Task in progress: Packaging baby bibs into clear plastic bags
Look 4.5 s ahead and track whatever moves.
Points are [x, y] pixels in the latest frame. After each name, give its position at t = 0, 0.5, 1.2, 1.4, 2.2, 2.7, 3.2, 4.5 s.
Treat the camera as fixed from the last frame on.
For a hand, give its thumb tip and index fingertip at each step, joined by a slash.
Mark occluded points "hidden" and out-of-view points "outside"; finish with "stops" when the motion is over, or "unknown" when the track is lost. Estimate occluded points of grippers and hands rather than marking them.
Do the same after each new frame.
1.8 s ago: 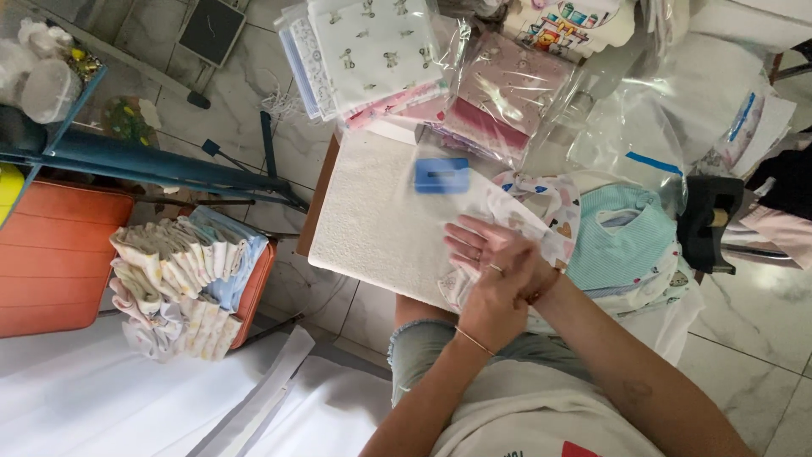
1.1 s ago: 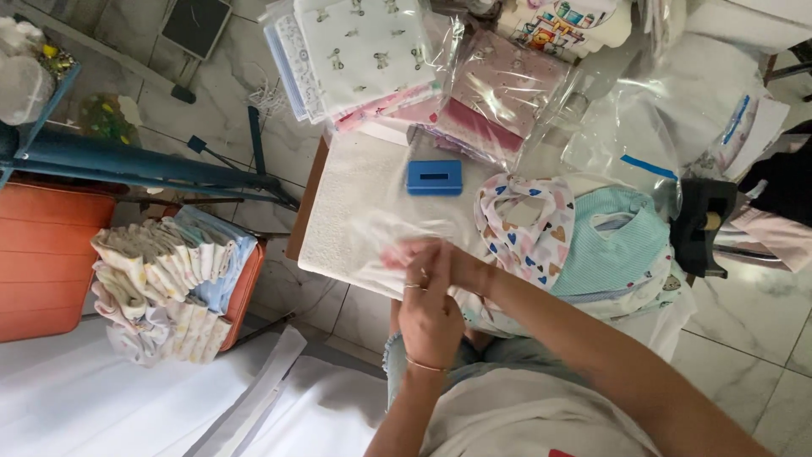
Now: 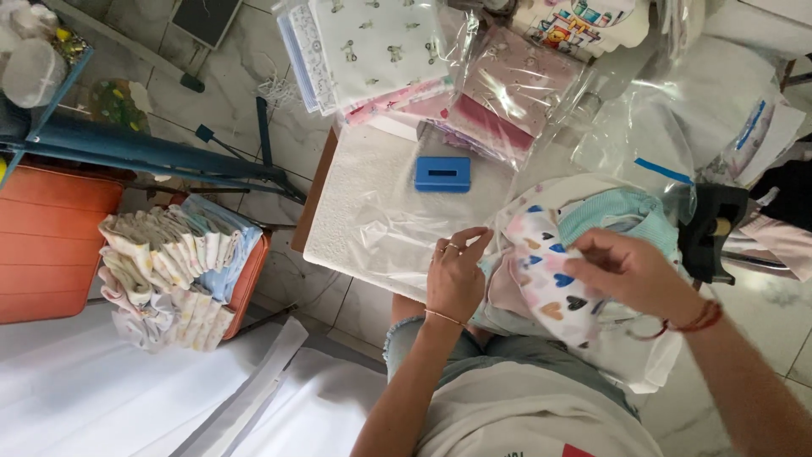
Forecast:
white bib with heart print: [548, 273] [541, 285] [521, 285] [521, 282] [526, 266] [523, 263] [540, 277] [536, 262]
clear plastic bag: [412, 241] [416, 239] [414, 239] [416, 236] [447, 227] [447, 227] [430, 219] [447, 227]
left hand: [459, 270]/[488, 233] [478, 268]/[502, 231] [471, 275]/[494, 236] [478, 276]/[493, 236] [490, 277]/[517, 229] [497, 269]/[515, 228] [466, 252]/[486, 251] [486, 277]/[507, 221]
right hand: [566, 267]/[573, 271] [563, 279]/[560, 253] [525, 289]/[551, 300] [520, 297]/[552, 311] [510, 296]/[545, 296] [512, 292]/[518, 287] [558, 284]/[536, 260] [523, 274]/[546, 311]

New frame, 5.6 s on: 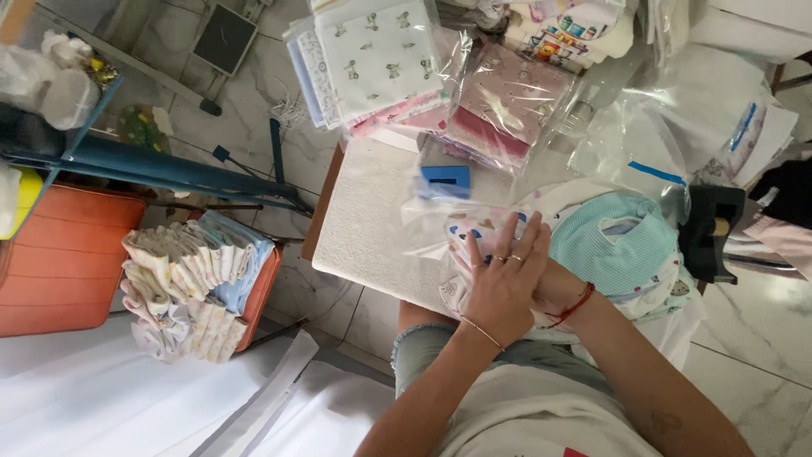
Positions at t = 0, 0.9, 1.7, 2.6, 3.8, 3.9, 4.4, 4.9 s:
white bib with heart print: [480, 248] [479, 235] [462, 259] [451, 270] [439, 270] [442, 264] [452, 258] [455, 261]
clear plastic bag: [463, 241] [485, 248] [482, 275] [470, 286] [457, 279] [458, 274] [465, 265] [457, 262]
left hand: [521, 284]/[545, 226] [577, 363]/[627, 293] [422, 247]/[419, 244] [413, 261]/[410, 261] [391, 261]/[384, 260] [393, 272]/[389, 273] [401, 277]/[385, 258] [429, 253]/[417, 250]
right hand: [510, 267]/[506, 267] [478, 237]/[482, 236] [490, 296]/[494, 269] [498, 285]/[495, 271] [493, 278]/[481, 265] [520, 255]/[513, 247] [501, 259]/[509, 261] [516, 245]/[514, 247]

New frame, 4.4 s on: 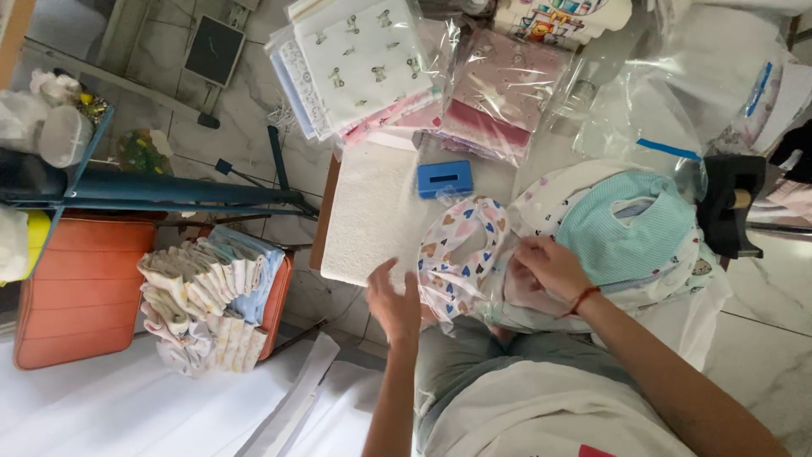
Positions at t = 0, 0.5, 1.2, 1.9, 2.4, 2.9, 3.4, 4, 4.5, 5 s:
white bib with heart print: [462, 254] [464, 259] [417, 247] [419, 246] [429, 261] [443, 262] [438, 268] [438, 269] [429, 272] [441, 265]
clear plastic bag: [476, 260] [467, 259] [424, 241] [421, 243] [423, 256] [442, 256] [439, 257] [433, 261] [426, 269] [437, 259]
left hand: [412, 278]/[394, 260] [438, 252]/[425, 250] [399, 311]/[412, 293] [399, 269]/[377, 266] [388, 291]/[371, 296] [381, 262]/[371, 269] [378, 289]/[370, 291] [367, 290]/[359, 292] [366, 237]/[364, 235] [434, 260]/[403, 226]
right hand: [512, 251]/[521, 252] [526, 236]/[524, 238] [490, 245]/[483, 235] [462, 224]/[465, 216] [460, 222]/[452, 207] [506, 234]/[513, 216] [496, 223]/[509, 212] [490, 221]/[497, 205] [470, 285]/[460, 246] [472, 273]/[473, 230]

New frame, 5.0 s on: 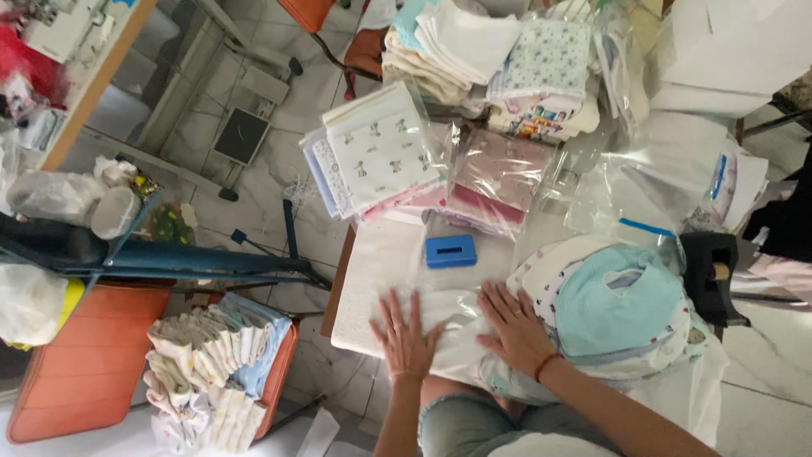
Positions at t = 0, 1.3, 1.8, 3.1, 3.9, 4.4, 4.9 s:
white bib with heart print: [450, 330] [453, 370] [447, 334] [442, 336] [466, 338] [461, 335] [528, 279]
clear plastic bag: [447, 324] [450, 365] [446, 330] [439, 328] [460, 330] [449, 331] [437, 329]
left hand: [443, 325]/[415, 292] [379, 344]/[379, 338] [389, 339]/[369, 333] [404, 353]/[385, 329] [408, 360]/[398, 363] [397, 349]/[393, 347] [397, 343]/[387, 341]
right hand: [480, 338]/[479, 296] [517, 325]/[508, 328] [508, 310]/[514, 292] [602, 172]/[601, 149] [518, 310]/[528, 305] [511, 309]/[502, 297] [570, 277]/[557, 271]

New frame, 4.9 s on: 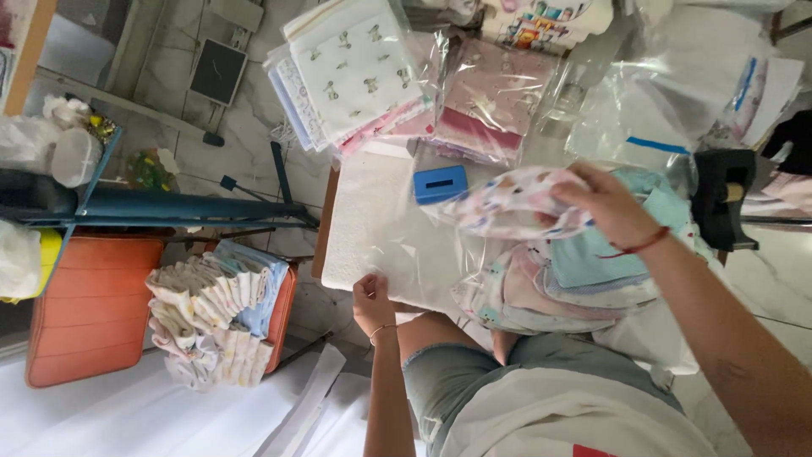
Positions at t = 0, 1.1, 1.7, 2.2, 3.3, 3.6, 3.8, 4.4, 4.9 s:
white bib with heart print: [514, 206] [587, 243] [585, 272] [578, 322] [575, 253] [573, 249] [582, 253] stops
clear plastic bag: [425, 264] [419, 243] stops
left hand: [384, 279]/[374, 277] [526, 232]/[532, 190] [543, 290]/[563, 252] [556, 313]/[552, 305] [555, 198]/[545, 178] [551, 215]/[529, 208] [548, 220]/[542, 215] [597, 275]/[587, 266] [582, 223]/[564, 212]
right hand: [559, 201]/[546, 195] [633, 206]/[624, 200] [632, 245]/[579, 241] [620, 340]/[631, 327] [622, 247]/[635, 241] [610, 247]/[612, 235] [628, 244]/[627, 245] [607, 223]/[622, 216] [593, 229]/[616, 217]

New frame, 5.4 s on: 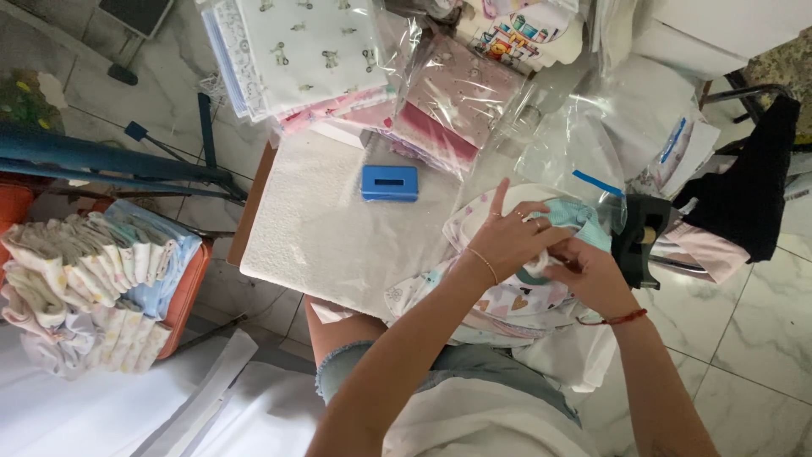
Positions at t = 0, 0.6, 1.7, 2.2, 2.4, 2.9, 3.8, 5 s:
white bib with heart print: [523, 279] [521, 279] [527, 273] [508, 262] [507, 272] [527, 273] [521, 278] [517, 278]
left hand: [546, 247]/[558, 230] [540, 257]/[532, 248] [518, 224]/[519, 218] [551, 265]/[519, 235] [532, 251]/[505, 235] [535, 302]/[539, 283] [529, 301]/[522, 285] [543, 293]/[514, 261]
right hand: [542, 264]/[549, 251] [542, 266]/[549, 264] [563, 250]/[564, 248] [553, 254]/[550, 252] [535, 276]/[530, 258] [566, 268]/[581, 262] [555, 297]/[563, 287] [544, 282]/[549, 269]

